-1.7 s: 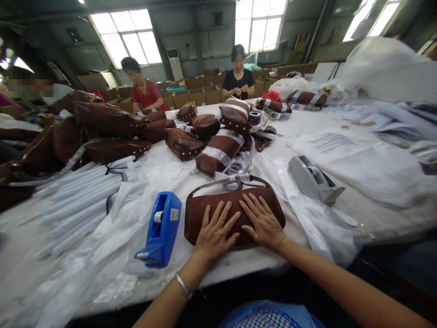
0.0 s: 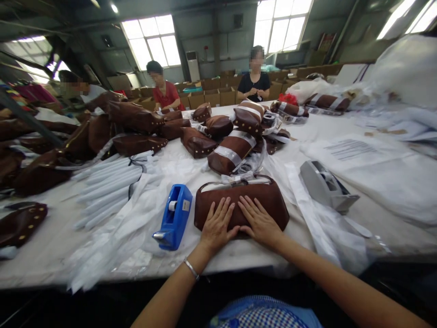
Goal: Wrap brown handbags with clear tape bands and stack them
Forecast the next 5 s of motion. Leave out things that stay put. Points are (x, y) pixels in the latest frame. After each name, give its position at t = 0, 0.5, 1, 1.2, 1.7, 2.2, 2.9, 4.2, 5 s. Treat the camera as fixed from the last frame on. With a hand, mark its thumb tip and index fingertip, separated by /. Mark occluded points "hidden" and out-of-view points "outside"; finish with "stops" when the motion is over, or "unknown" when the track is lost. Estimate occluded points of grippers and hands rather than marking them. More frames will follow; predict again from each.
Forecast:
brown leather handbag: (240, 207) (246, 211) (221, 204) (226, 205) (237, 209) (239, 204) (243, 208) (241, 211) (238, 180)
white foam tube: hidden hidden (122, 190) (127, 189) (188, 165) (246, 217) (259, 236) hidden (245, 180)
right hand: (242, 226)/(241, 204) (255, 215)/(249, 199) (159, 181)/(154, 179) (154, 181)/(153, 174) (222, 163)/(215, 158) (297, 219)/(289, 209) (285, 232)/(280, 227) (273, 230)/(270, 227) (261, 242)/(250, 217)

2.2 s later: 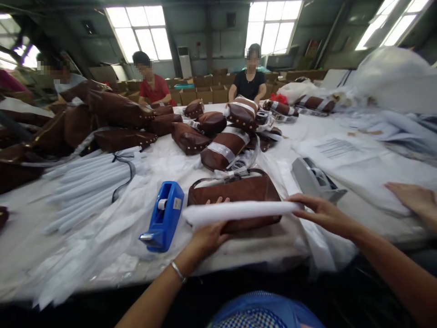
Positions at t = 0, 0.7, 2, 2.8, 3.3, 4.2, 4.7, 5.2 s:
brown leather handbag: (234, 199) (238, 203) (236, 205) (234, 173) (231, 201) (242, 209) (225, 209) (225, 207)
white foam tube: (242, 211) (255, 230) hidden (241, 172) hidden hidden hidden hidden
left hand: (232, 232)/(235, 209) (230, 231)/(239, 211) (236, 225)/(251, 211) (220, 202)/(209, 185) (218, 211)/(218, 204) (250, 243)/(251, 239) (232, 229)/(241, 214) (223, 227)/(241, 216)
right hand: (292, 211)/(284, 202) (280, 225)/(275, 220) (269, 223)/(265, 220) (260, 237)/(248, 211) (261, 246)/(247, 234) (267, 234)/(255, 227) (252, 225)/(242, 221) (283, 215)/(272, 207)

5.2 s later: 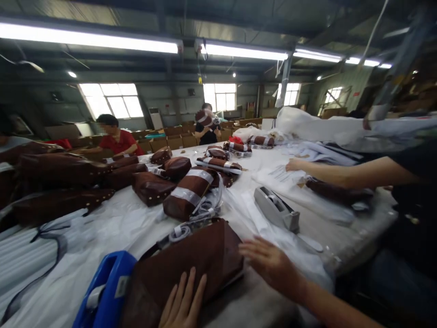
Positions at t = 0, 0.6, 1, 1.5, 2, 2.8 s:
brown leather handbag: (186, 272) (184, 273) (185, 271) (187, 273) (188, 274) (180, 260)
white foam tube: hidden (227, 283) (226, 284) (226, 285) (226, 283) (212, 257)
translucent wrapping strip: hidden (292, 275) (289, 270) (298, 288) (299, 289) outside
left hand: (187, 305)/(205, 279) (187, 309)/(204, 279) (186, 310)/(205, 279) (188, 309)/(205, 279) (189, 307)/(205, 279) (179, 282)/(191, 259)
right hand: (251, 260)/(237, 253) (269, 243)/(267, 244) (267, 239)/(266, 238) (289, 285)/(273, 254) (285, 256)/(280, 259) (254, 256)/(248, 245)

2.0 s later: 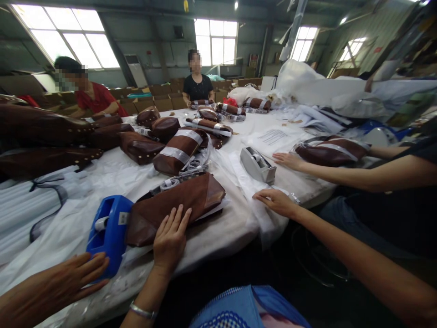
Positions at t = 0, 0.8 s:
brown leather handbag: (176, 208) (168, 197)
white foam tube: (207, 213) (196, 196)
translucent wrapping strip: (263, 217) (239, 256)
left hand: (179, 228)/(190, 210) (169, 212)/(176, 195)
right hand: (256, 197)/(253, 200) (231, 197)/(228, 190)

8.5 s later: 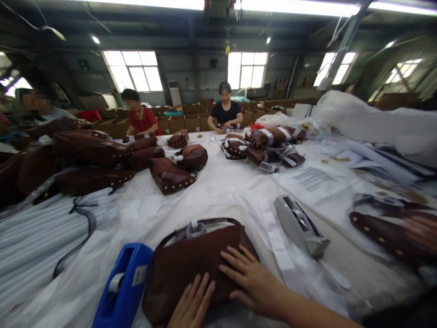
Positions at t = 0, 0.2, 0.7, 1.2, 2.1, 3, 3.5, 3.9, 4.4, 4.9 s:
brown leather handbag: (199, 269) (202, 267) (199, 248) (197, 221) (200, 249) (198, 276) (200, 266) (197, 275) stops
white foam tube: hidden hidden (227, 250) (200, 215) (222, 257) (209, 318) (175, 326) stops
translucent wrapping strip: hidden hidden (245, 308) (224, 271) hidden (237, 244) (221, 214) (215, 220) (218, 222) (226, 270)
left hand: (206, 304)/(218, 288) (199, 300)/(215, 283) (197, 277)/(203, 253) (186, 244)/(179, 221) (189, 285)/(203, 264) (215, 309)/(224, 286) (217, 304)/(224, 281) (216, 306)/(224, 284) (210, 305)/(224, 283) (210, 307)/(227, 285)
right hand: (233, 300)/(218, 268) (254, 293)/(240, 278) (280, 321)/(269, 293) (213, 287)/(215, 258) (248, 224)/(246, 219) (229, 248)/(223, 248) (210, 226)/(213, 220) (211, 227)/(213, 223) (216, 222)/(218, 202) (247, 296)/(232, 299)

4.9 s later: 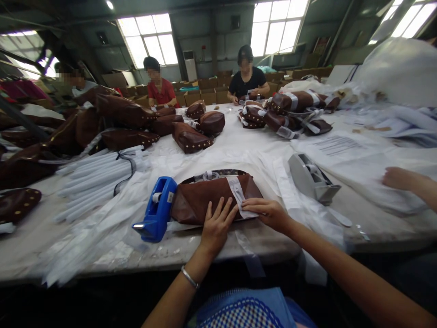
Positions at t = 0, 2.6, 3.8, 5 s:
white foam tube: (198, 224) (241, 218) (200, 226) (198, 226)
left hand: (224, 220)/(238, 206) (236, 222)/(245, 214) (237, 226)/(244, 220) (234, 223)/(246, 214)
right hand: (254, 210)/(242, 210) (270, 268)/(259, 264) (255, 203)/(243, 203) (238, 185)/(239, 180)

